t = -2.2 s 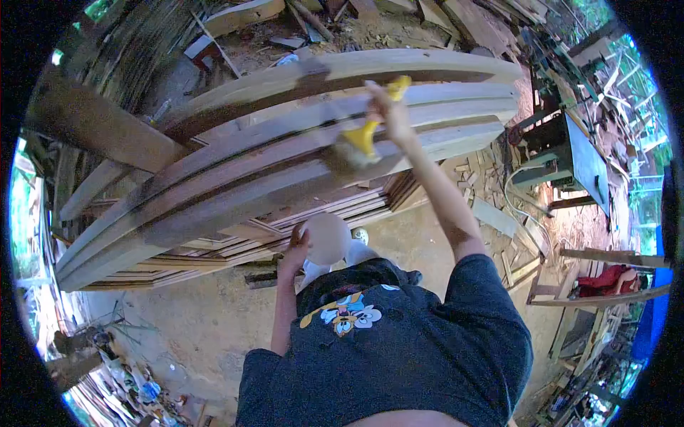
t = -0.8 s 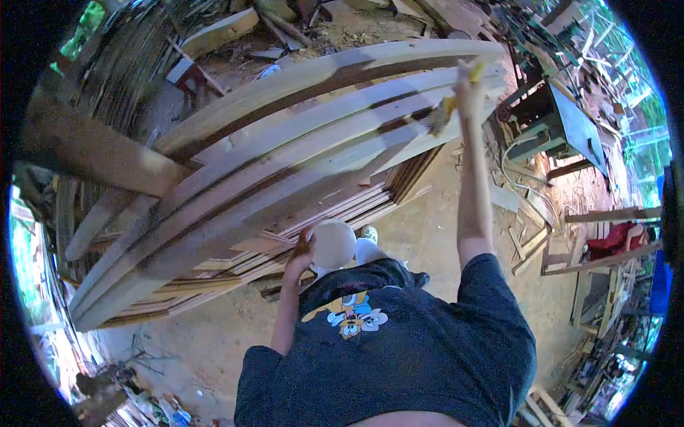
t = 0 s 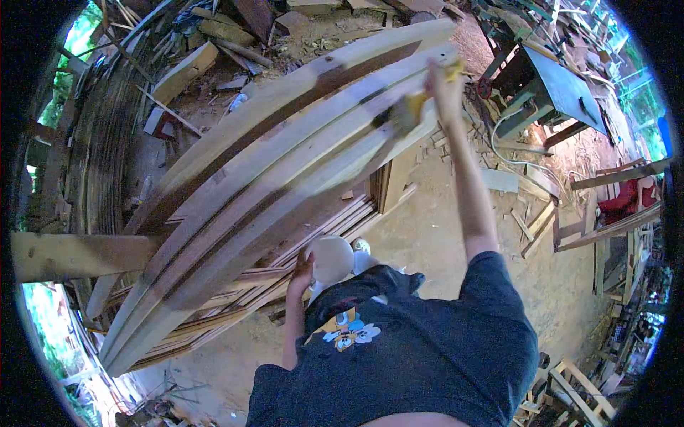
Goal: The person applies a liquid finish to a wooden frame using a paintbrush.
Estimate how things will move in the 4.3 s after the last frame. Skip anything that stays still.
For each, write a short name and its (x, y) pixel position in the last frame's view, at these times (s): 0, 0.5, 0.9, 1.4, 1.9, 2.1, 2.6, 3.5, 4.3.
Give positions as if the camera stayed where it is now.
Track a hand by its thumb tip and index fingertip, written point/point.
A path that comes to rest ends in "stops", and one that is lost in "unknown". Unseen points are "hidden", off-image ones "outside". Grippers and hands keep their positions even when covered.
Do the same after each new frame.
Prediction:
yellow paintbrush: (423, 97) (300, 161) (239, 188) (363, 93) (192, 195) (288, 104) (290, 113) (253, 329) (282, 329)
white plastic cup: (329, 259) (332, 257) (309, 260) (301, 264) (290, 266) (297, 268) (306, 265) (251, 344) (275, 353)
left hand: (314, 259)/(305, 247) (316, 254)/(311, 245) (291, 258)/(286, 247) (283, 260)/(280, 253) (270, 264)/(270, 259) (275, 268)/(276, 261) (283, 268)/(281, 263) (229, 341)/(236, 324) outside
right hand: (432, 64)/(431, 78) (293, 179)/(300, 174) (228, 168)/(228, 170) (358, 87)/(351, 77) (180, 168)/(184, 172) (272, 65)/(285, 78) (272, 118)/(270, 106) (240, 334)/(238, 327) (268, 327)/(269, 328)

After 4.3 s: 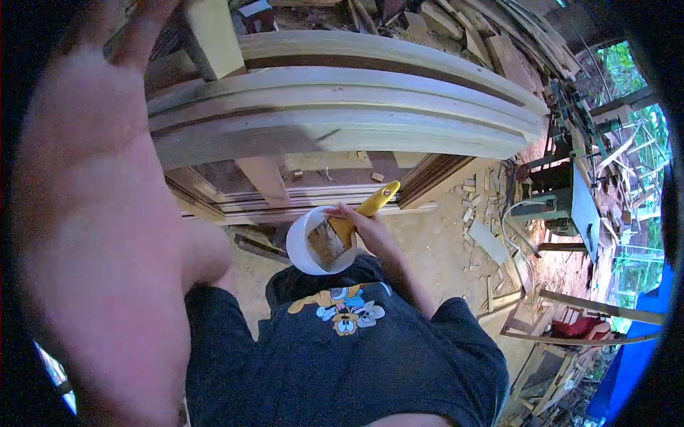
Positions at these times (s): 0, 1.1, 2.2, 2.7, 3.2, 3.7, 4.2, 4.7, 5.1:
yellow paintbrush: (354, 217) (369, 196) (200, 268) (246, 236) (354, 93) (270, 85) (356, 65) (175, 89) (431, 83)
white plastic cup: (322, 241) (337, 219) (227, 244) (243, 239) (264, 199) (269, 195) (214, 203) (206, 205) (241, 186)
left hand: (61, 296)/(54, 96) (301, 220)/(276, 186) (214, 269)/(214, 238) (225, 251)/(227, 226) (245, 215)/(253, 193) (252, 210)/(259, 190) (200, 215)/(206, 196) (189, 217)/(203, 204) (223, 199)/(235, 186)
right hand: (344, 206)/(332, 212) (359, 176)/(347, 180) (193, 261)/(203, 264) (263, 211)/(255, 224) (375, 58)/(370, 78) (267, 53)/(266, 69) (342, 36)/(343, 56) (172, 57)/(175, 74) (455, 55)/(444, 67)

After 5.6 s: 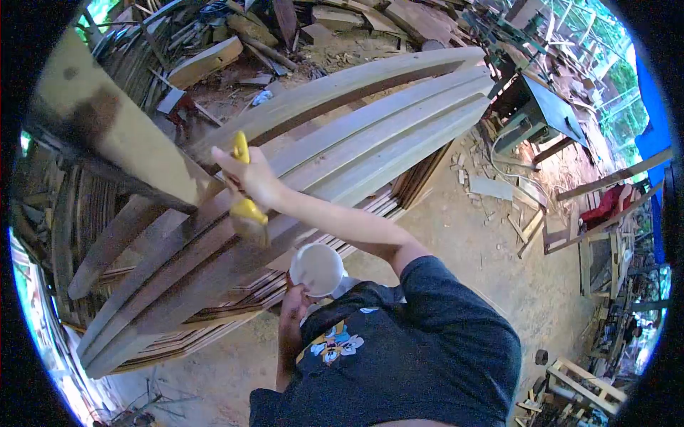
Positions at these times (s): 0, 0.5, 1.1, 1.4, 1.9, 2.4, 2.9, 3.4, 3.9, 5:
yellow paintbrush: (246, 190) (433, 83) (259, 171) (386, 81) (255, 141) (443, 70) (209, 180) (297, 124) (124, 300) (214, 203)
white plastic cup: (316, 270) (331, 268) (323, 264) (324, 269) (320, 273) (323, 275) (315, 276) (261, 315) (233, 349) (276, 345)
left hand: (306, 288)/(298, 268) (320, 284)/(315, 271) (316, 285)/(302, 262) (316, 288)/(304, 267) (315, 293)/(298, 270) (315, 290)/(311, 279) (304, 297)/(301, 287) (251, 327)/(252, 316) (228, 361)/(219, 344) (266, 357)/(259, 340)
right hand: (221, 151)/(233, 174) (421, 70)/(421, 72) (254, 130)/(256, 150) (379, 47)/(385, 64) (245, 93)/(253, 116) (439, 47)/(437, 54) (179, 187)/(193, 185) (293, 89)/(292, 107) (109, 305)/(117, 300) (213, 165)/(220, 185)

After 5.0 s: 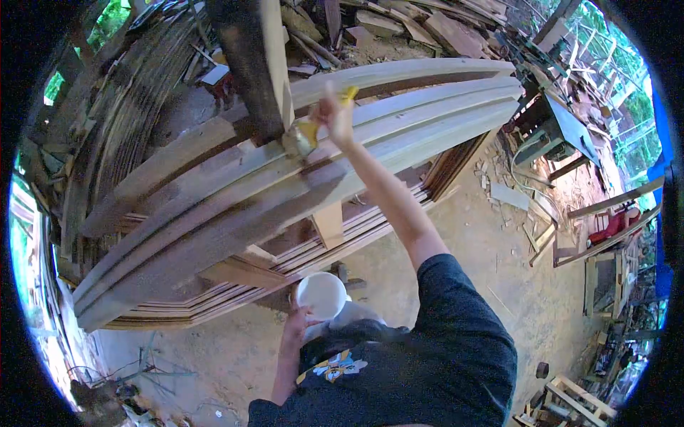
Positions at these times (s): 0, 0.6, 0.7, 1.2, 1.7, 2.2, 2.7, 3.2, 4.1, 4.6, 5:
yellow paintbrush: (318, 121) (386, 107) (350, 127) (427, 112) (199, 223) (365, 123) (418, 119) (393, 120) (407, 108) (381, 123) (423, 82)
white plastic cup: (320, 296) (334, 291) (335, 288) (311, 297) (250, 300) (253, 289) (353, 239) (371, 221) (363, 223) (357, 228) (351, 233)
left hand: (309, 308)/(301, 291) (323, 301)/(323, 291) (324, 301)/(323, 289) (298, 305)/(306, 298) (235, 308)/(242, 303) (237, 296)/(240, 285) (339, 247)/(344, 243) (357, 229)/(358, 226) (350, 227)/(346, 219) (343, 236)/(337, 225) (339, 239)/(331, 228)
right hand: (331, 87)/(328, 107) (372, 99)/(368, 91) (337, 110)/(338, 111) (431, 84)/(424, 99) (194, 184)/(208, 207) (346, 111)/(353, 104) (424, 96)/(423, 108) (384, 122)/(382, 111) (398, 108)/(393, 93) (393, 95)/(390, 110) (411, 77)/(413, 75)

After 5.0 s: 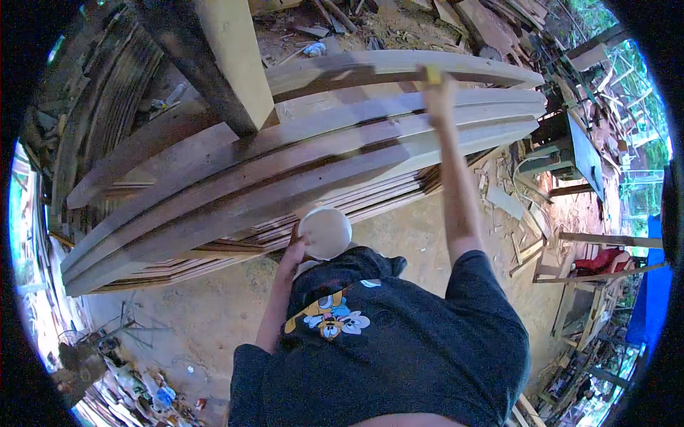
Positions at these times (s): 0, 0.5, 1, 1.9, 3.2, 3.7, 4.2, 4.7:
yellow paintbrush: (434, 85) (240, 156) (473, 91) (460, 75) (300, 117) (146, 181) (203, 160) (219, 179)
white plastic cup: (324, 233) (319, 238) (329, 228) (333, 227) (297, 242) (210, 273) (210, 278) (236, 296)
left hand: (310, 238)/(304, 224) (311, 231)/(307, 216) (314, 234)/(311, 220) (317, 229)/(311, 216) (283, 249)/(277, 234) (198, 279)/(197, 266) (197, 286)/(198, 270) (223, 309)/(223, 293)
right hand: (420, 78)/(423, 75) (237, 120)/(241, 133) (467, 78)/(467, 72) (441, 61)/(442, 54) (281, 123)/(276, 106) (137, 150)/(148, 165) (183, 164)/(184, 148) (210, 147)/(219, 160)

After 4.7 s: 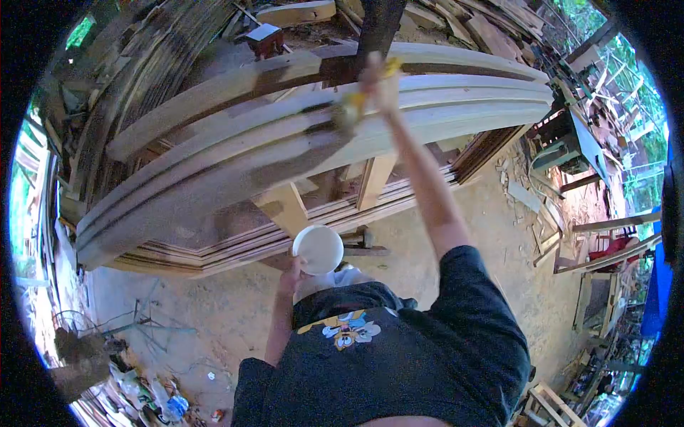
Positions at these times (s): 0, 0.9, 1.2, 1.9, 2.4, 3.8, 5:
yellow paintbrush: (366, 93) (406, 112) (280, 237) (252, 236) (253, 199) (260, 127) (201, 133)
white plastic cup: (317, 250) (291, 252) (277, 240) (259, 237) (253, 236) (204, 261) (218, 250)
left hand: (303, 264)/(299, 250) (273, 256)/(275, 252) (255, 232)/(268, 230) (234, 229)/(247, 222) (223, 224)/(243, 223) (188, 258)/(194, 246) (202, 249)/(206, 235)
right hand: (370, 63)/(368, 78) (410, 82)/(400, 91) (284, 219)/(286, 222) (248, 238)/(255, 235) (294, 171)/(272, 183) (255, 91)/(257, 111) (186, 131)/(200, 129)

